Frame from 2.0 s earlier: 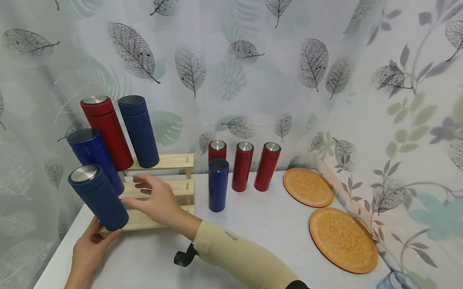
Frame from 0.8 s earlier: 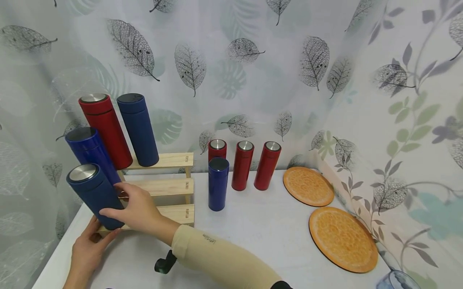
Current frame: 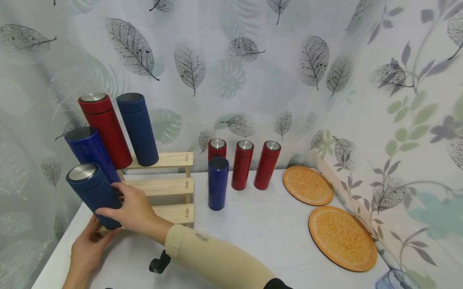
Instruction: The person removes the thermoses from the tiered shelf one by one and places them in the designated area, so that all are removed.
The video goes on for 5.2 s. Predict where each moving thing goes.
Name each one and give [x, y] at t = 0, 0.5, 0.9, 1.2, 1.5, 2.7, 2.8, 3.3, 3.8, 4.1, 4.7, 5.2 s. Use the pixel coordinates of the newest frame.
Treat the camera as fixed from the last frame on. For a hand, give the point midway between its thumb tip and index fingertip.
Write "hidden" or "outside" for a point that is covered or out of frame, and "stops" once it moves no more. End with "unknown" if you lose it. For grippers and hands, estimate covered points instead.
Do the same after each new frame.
matte blue thermos with silver top: [97, 197] [98, 197] [101, 197] [109, 196] [114, 196] [119, 197] [120, 197] [130, 197] [142, 196] [151, 196] [165, 195] [174, 196]
right hand: [105, 198] [107, 198] [110, 197] [116, 196] [120, 196] [125, 197] [126, 197] [134, 197] [146, 197] [155, 197] [169, 195] [178, 195]

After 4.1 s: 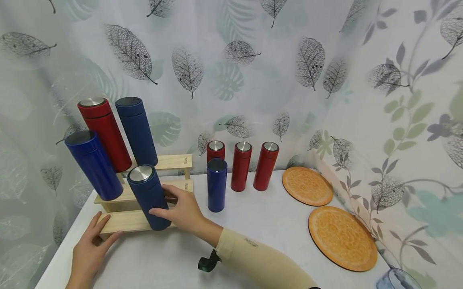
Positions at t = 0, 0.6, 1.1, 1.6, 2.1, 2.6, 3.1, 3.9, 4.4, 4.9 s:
matte blue thermos with silver top: [150, 198] [163, 197] [173, 197] [180, 196] [191, 196] [200, 195] [212, 195] [232, 191] [239, 187] [244, 184]
right hand: [154, 199] [168, 197] [176, 197] [185, 196] [195, 195] [204, 196] [216, 195] [236, 192] [243, 187] [247, 184]

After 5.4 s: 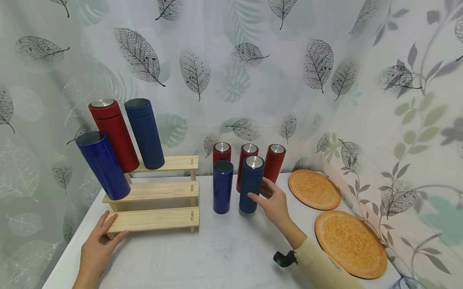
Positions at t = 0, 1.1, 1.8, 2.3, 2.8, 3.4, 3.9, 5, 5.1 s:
right hand: [255, 185] [256, 185] [255, 186] [256, 186] [256, 186] [256, 186] [257, 188] [259, 196] [258, 196]

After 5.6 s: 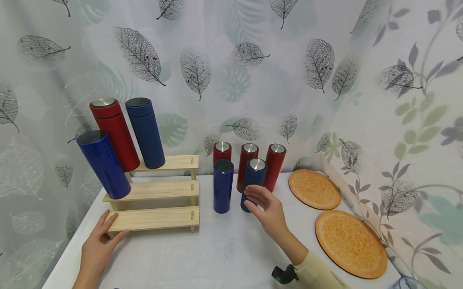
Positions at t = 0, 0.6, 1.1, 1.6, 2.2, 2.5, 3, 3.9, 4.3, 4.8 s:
right hand: [248, 195] [235, 192] [218, 189] [204, 181] [189, 172] [181, 168] [172, 161] [160, 146] [158, 141] [155, 137]

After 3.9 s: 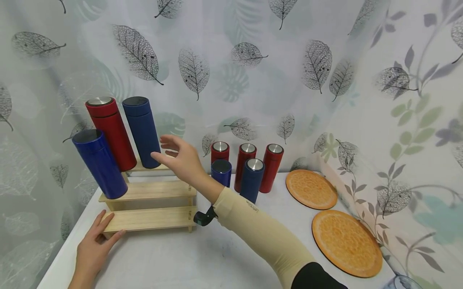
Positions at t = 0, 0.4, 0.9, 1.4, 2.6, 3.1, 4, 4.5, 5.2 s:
matte blue thermos with black top: [143, 133] [143, 133] [143, 133] [143, 133] [143, 132] [140, 132] [145, 138] [152, 145] [166, 153]
right hand: [158, 146] [155, 140] [153, 137] [150, 134] [148, 132] [146, 133] [150, 140] [156, 148] [170, 155]

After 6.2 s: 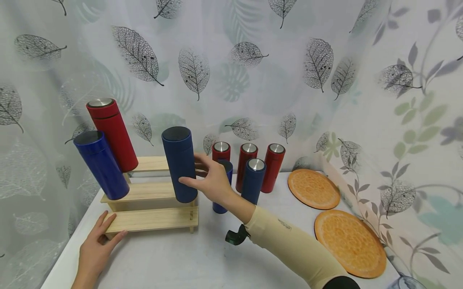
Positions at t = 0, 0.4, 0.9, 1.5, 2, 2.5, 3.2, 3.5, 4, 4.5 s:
matte blue thermos with black top: [181, 165] [185, 168] [190, 171] [199, 176] [207, 178] [215, 180] [225, 184] [231, 184] [241, 187] [248, 190]
right hand: [184, 166] [189, 170] [194, 173] [203, 179] [210, 181] [218, 183] [229, 186] [234, 186] [245, 189] [252, 190]

